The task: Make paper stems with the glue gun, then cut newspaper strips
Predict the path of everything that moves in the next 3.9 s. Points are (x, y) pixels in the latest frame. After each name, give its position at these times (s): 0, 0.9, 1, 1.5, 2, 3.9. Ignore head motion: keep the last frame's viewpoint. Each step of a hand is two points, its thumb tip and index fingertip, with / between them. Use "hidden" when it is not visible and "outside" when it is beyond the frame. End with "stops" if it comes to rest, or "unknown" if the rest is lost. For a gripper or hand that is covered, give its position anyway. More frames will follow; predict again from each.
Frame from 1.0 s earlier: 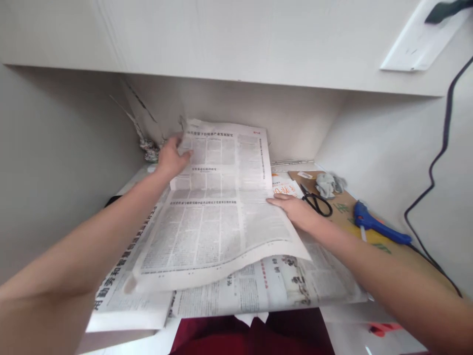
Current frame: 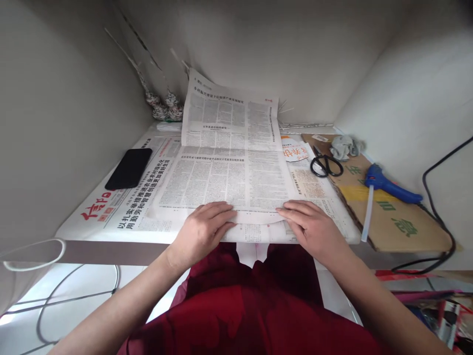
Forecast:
left hand: (232, 224)/(239, 213) (261, 239)/(260, 223) (260, 235)/(259, 222) (246, 230)/(258, 223) (214, 226)/(228, 217) (189, 208)/(180, 208)
right hand: (291, 217)/(276, 211) (295, 231)/(285, 221) (295, 230)/(286, 221) (283, 230)/(271, 224) (282, 230)/(271, 219) unknown

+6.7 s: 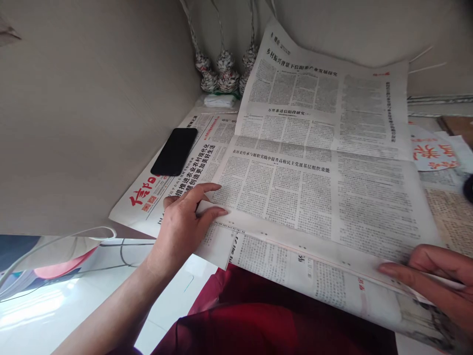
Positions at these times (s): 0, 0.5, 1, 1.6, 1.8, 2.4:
left hand: (222, 208)/(218, 188) (222, 207)/(215, 188) (215, 222)/(228, 212) (245, 275)/(253, 230) (253, 273)/(259, 228) (276, 281)/(295, 245)

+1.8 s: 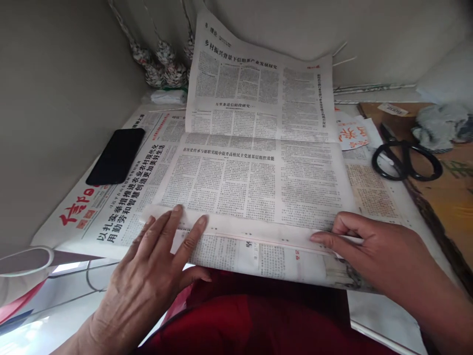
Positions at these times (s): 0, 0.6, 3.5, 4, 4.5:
left hand: (207, 268)/(207, 223) (231, 270)/(241, 233) (186, 276)/(169, 211) (200, 298)/(192, 222) (214, 301)/(193, 222)
right hand: (314, 235)/(344, 245) (315, 234)/(343, 244) (328, 239)/(355, 249) unknown

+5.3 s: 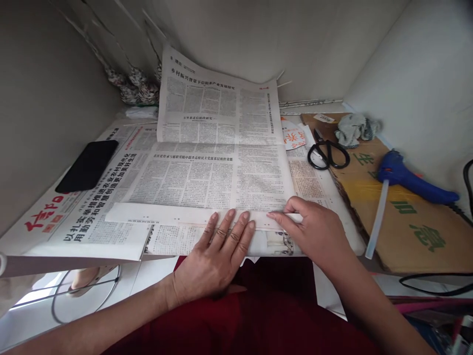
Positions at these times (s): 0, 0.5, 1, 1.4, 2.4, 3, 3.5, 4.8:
left hand: (254, 288)/(253, 227) (258, 279)/(265, 228) (251, 267)/(249, 224) (243, 253)/(255, 228) (253, 257)/(262, 227) (224, 261)/(226, 224) (192, 285)/(181, 217) (174, 267)/(162, 214)
right hand: (272, 213)/(289, 219) (278, 211)/(292, 214) (279, 210)/(294, 216) (278, 211)/(294, 216) (274, 255)/(273, 225) (260, 259)/(263, 228) (279, 256)/(278, 225) (257, 254)/(255, 217)

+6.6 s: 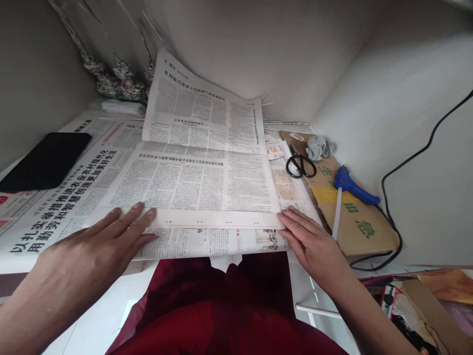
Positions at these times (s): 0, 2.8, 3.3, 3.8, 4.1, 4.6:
printed newspaper sheet: (205, 154) (226, 163) stops

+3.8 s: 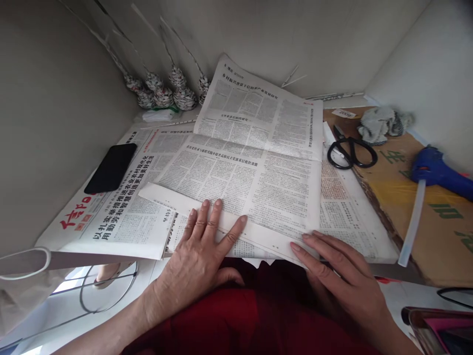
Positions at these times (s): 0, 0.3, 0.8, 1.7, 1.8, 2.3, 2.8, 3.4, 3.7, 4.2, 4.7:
left hand: (242, 278)/(245, 220) (243, 277)/(253, 223) (239, 272)/(255, 225) (252, 277)/(257, 225) (254, 278)/(258, 225) (259, 280)/(262, 223) (253, 268)/(268, 227) (253, 268)/(267, 227) (247, 268)/(267, 243) (251, 264)/(268, 239) (250, 272)/(258, 236)
right hand: (315, 265)/(295, 248) (310, 263)/(294, 248) (307, 266)/(299, 250) (313, 272)/(311, 249) (317, 271)/(315, 245) (304, 249)/(318, 260) (304, 245)/(321, 261) (305, 243)/(321, 260) (306, 241)/(320, 258) (322, 243)/(318, 248) (326, 271)/(307, 252)

